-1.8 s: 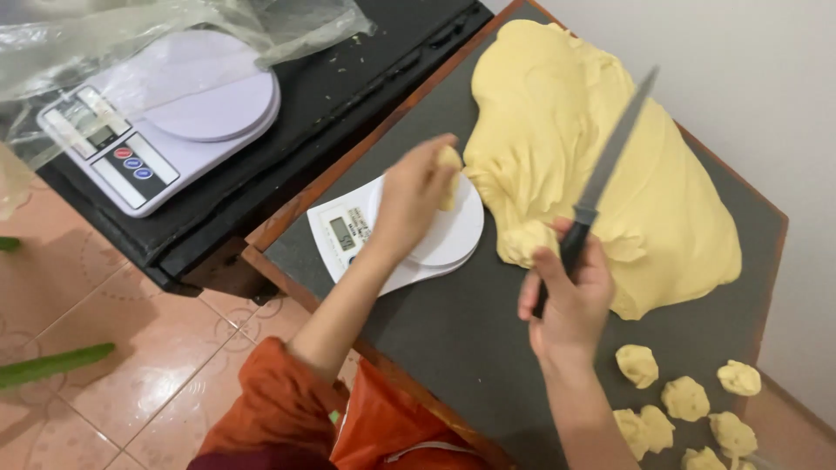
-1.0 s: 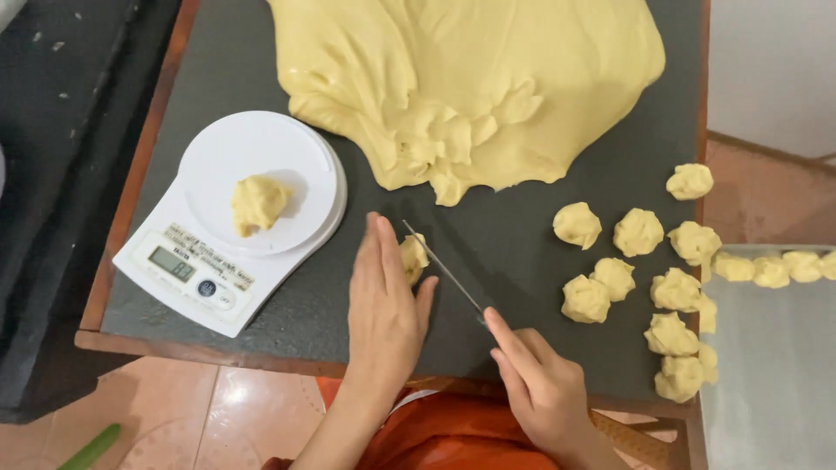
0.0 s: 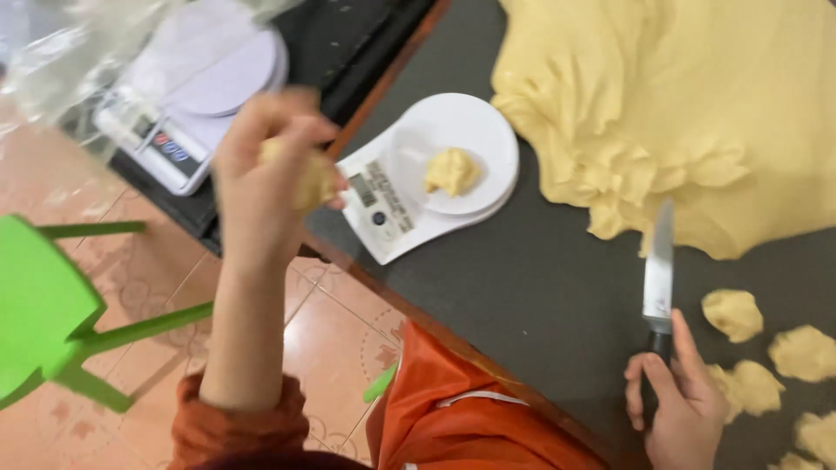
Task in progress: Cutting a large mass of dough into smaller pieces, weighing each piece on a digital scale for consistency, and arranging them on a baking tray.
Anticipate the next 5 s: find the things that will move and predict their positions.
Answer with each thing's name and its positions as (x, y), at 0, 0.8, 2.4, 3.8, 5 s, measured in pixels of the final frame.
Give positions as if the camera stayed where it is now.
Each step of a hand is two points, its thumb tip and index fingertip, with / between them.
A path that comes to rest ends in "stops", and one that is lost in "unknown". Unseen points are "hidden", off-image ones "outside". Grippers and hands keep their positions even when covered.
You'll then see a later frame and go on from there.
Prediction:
black-handled knife: (658, 307) (728, 305) (658, 343) (619, 195) (644, 240)
yellow dough ball: (303, 176) hidden (444, 139) (444, 139) (566, 287)
yellow dough ball: (452, 171) (520, 123) hidden (770, 466) (770, 466)
yellow dough ball: hidden hidden hidden (682, 276) (469, 179)
left hand: (295, 119)/(306, 130) (532, 140)/(557, 78) unknown
right hand: (640, 359)/(662, 311) (693, 362)/(750, 332) (654, 413)/(694, 355) (627, 316)/(603, 306) (628, 311)/(652, 258)

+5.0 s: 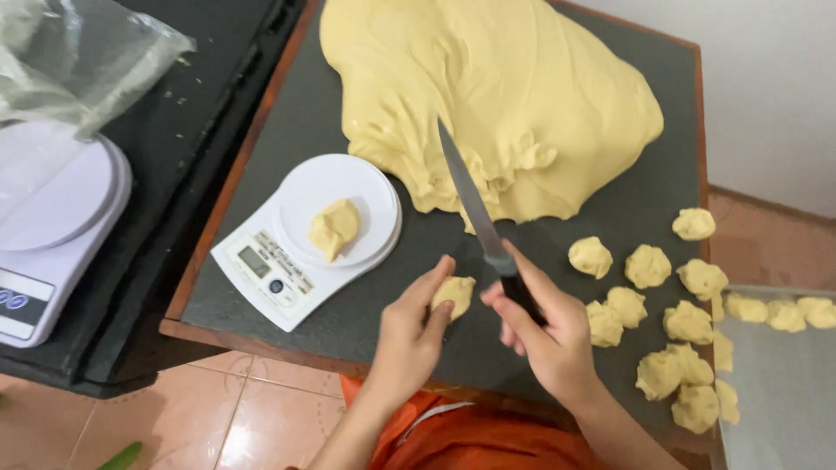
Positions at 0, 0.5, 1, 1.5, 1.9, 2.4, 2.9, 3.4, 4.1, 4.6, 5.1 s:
black-handled knife: (489, 238) (493, 325) (479, 322) (536, 279) (529, 276) (528, 281) (512, 315) (510, 326) (520, 221) (559, 291) (553, 309)
yellow dough ball: (452, 296) (456, 296) (394, 313) (217, 261) (293, 230) (355, 205) (355, 205) (355, 205) (355, 205) (395, 181) (464, 214)
yellow dough ball: (334, 228) (334, 228) (334, 228) (334, 228) (387, 236) (457, 246) (482, 287) (370, 291) (371, 235) (372, 201) (372, 201)
left hand: (443, 306)/(442, 264) (469, 305)/(460, 293) (372, 289)/(395, 287) (170, 257)/(205, 257) (341, 222)/(339, 212) (452, 259)/(466, 215) (479, 306)/(478, 293) (347, 270)/(383, 265) (363, 245)/(355, 179) (398, 207)/(405, 167) (477, 235)/(467, 226)
right hand: (498, 301)/(500, 250) (521, 380)/(521, 336) (516, 380)/(502, 332) (550, 323)/(544, 284) (546, 320)/(546, 279) (542, 326)/(544, 285) (535, 368)/(534, 328) (532, 377)/(528, 337) (531, 265)/(535, 226) (566, 338)/(582, 300) (558, 354)/(573, 315)

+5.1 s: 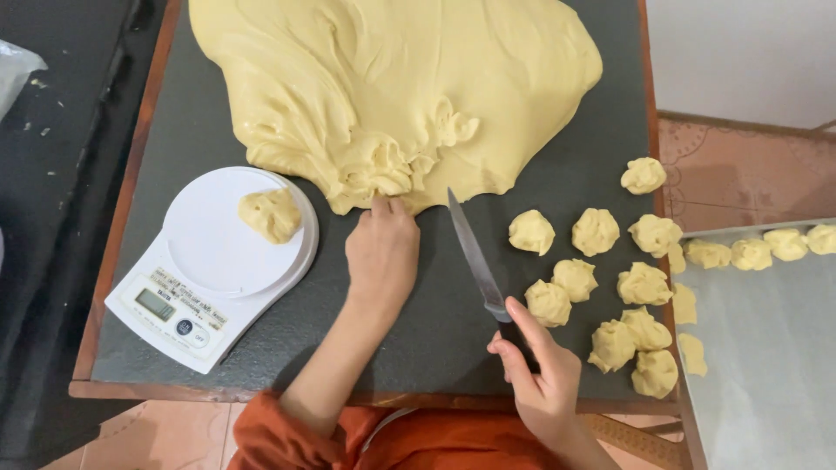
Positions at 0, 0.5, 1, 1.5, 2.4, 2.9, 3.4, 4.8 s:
black-handled knife: (491, 295) (389, 279) (489, 299) (648, 153) (468, 202) (446, 185) (179, 121) (658, 331)
yellow dough ball: (389, 202) (340, 274) (326, 338) (591, 212) (597, 178) stops
yellow dough ball: (270, 214) (270, 214) (270, 214) (270, 214) (270, 214) (270, 214) (148, 263) (552, 354)
yellow dough ball: hidden hidden hidden hidden (444, 174) (454, 269) (244, 192) (247, 201)
left hand: (406, 224)/(391, 216) (357, 265)/(348, 265) (328, 350)/(318, 313) (514, 273)/(532, 215) (446, 194)/(440, 163) (318, 280)/(281, 259) (73, 293)/(87, 237) (574, 348)/(590, 287)
right hand: (502, 342)/(512, 299) (425, 320)/(418, 273) (508, 347)/(514, 299) (598, 233)/(613, 200) (487, 264)/(486, 208) (460, 256)/(437, 232) (231, 191)/(224, 188) (659, 393)/(665, 332)

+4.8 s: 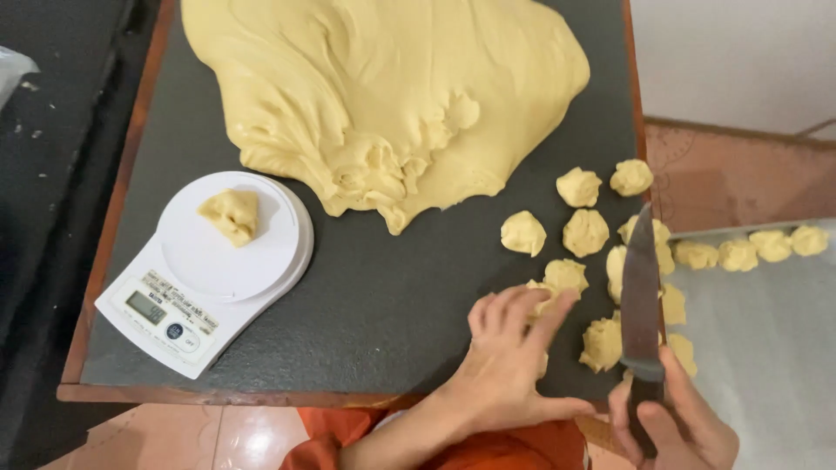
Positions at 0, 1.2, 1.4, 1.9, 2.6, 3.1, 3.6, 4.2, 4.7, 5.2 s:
black-handled knife: (641, 342) (412, 207) (363, 211) (401, 220) (184, 121) (429, 349) (422, 338) (638, 325) (628, 225) (588, 263)
yellow dough ball: (231, 214) (231, 214) (231, 214) (231, 214) (228, 289) (385, 308) (259, 340) (490, 293) stops
yellow dough ball: hidden (371, 173) (330, 186) (388, 281) (275, 234) stops
left hand: (558, 360)/(572, 299) (359, 183)/(352, 168) (319, 200)/(314, 181) (339, 339)/(321, 303) (202, 346)/(153, 278) (395, 332)/(362, 294) (262, 353)/(271, 331) (499, 316)/(475, 249) (382, 205)/(376, 191) (375, 242)/(372, 236)
right hand: (642, 403)/(648, 343) (424, 236)/(412, 196) (392, 251)/(380, 217) (417, 295)/(404, 265) (241, 195)/(234, 144) (465, 397)/(458, 352) (458, 389)/(445, 347) (631, 374)/(644, 317) (621, 265)/(593, 252) (598, 277)/(558, 309)

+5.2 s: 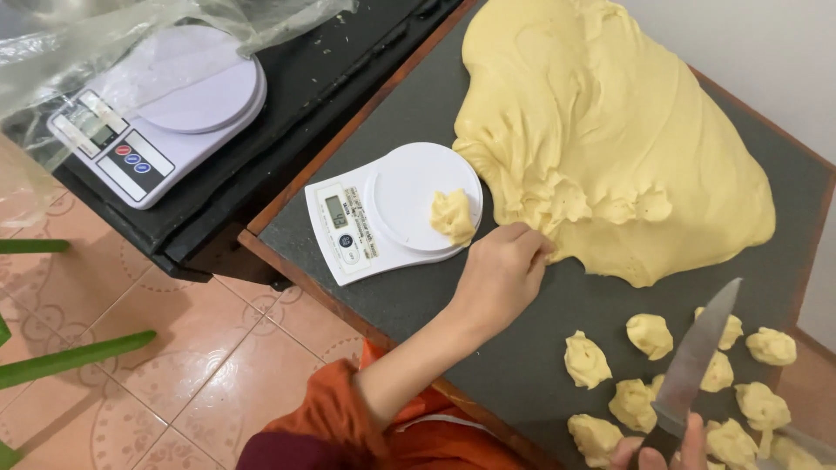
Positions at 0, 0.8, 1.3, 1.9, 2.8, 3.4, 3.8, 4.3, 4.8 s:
black-handled knife: (679, 392) (522, 336) (516, 335) (532, 363) outside (689, 437) (679, 412) (570, 229) (440, 269)
yellow dough ball: (452, 214) (452, 214) (452, 214) (452, 214) (607, 303) (599, 300) stops
yellow dough ball: hidden hidden hidden hidden hidden hidden hidden (539, 241) (453, 316)
left hand: (540, 258)/(542, 253) (488, 288)/(488, 272) (483, 288)/(481, 265) (460, 254)/(449, 210) (598, 318)/(644, 249) (542, 254)/(562, 217) (576, 249)/(595, 219) (557, 250)/(575, 237) (483, 285)/(501, 257)
right hand: (685, 409)/(622, 416) (530, 394)/(536, 351) (531, 391)/(538, 347) (535, 409)/(552, 373) outside outside/(712, 460) (652, 462)/(696, 433) (560, 286)/(584, 244) (489, 346)/(494, 313)

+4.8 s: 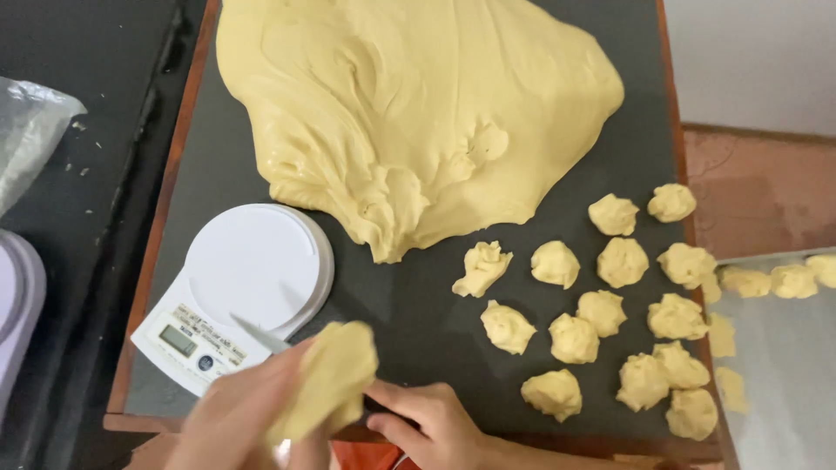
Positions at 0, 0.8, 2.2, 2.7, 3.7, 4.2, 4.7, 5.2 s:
black-handled knife: (281, 347) (565, 280) (331, 213) (468, 222) (492, 96) (381, 177) (371, 174) (411, 216)
yellow dough ball: (327, 379) (245, 261) (245, 261) (245, 261) (308, 203) (340, 174) (449, 297) (397, 303)
yellow dough ball: hidden hidden (336, 225) (470, 299) (223, 256) stops
left hand: (319, 348)/(326, 305) (410, 149)/(420, 127) (332, 234)/(319, 213) (368, 360)/(353, 330) (366, 194)/(355, 177) (347, 176)/(341, 164) (474, 351)/(417, 277) (298, 318)/(222, 280)
right hand: (377, 385)/(363, 352) (569, 341)/(590, 283) (376, 275)/(365, 227) (465, 312)/(461, 277) (479, 164)/(463, 147) (411, 225)/(404, 165) (486, 287)/(476, 257) (408, 306)/(416, 274)

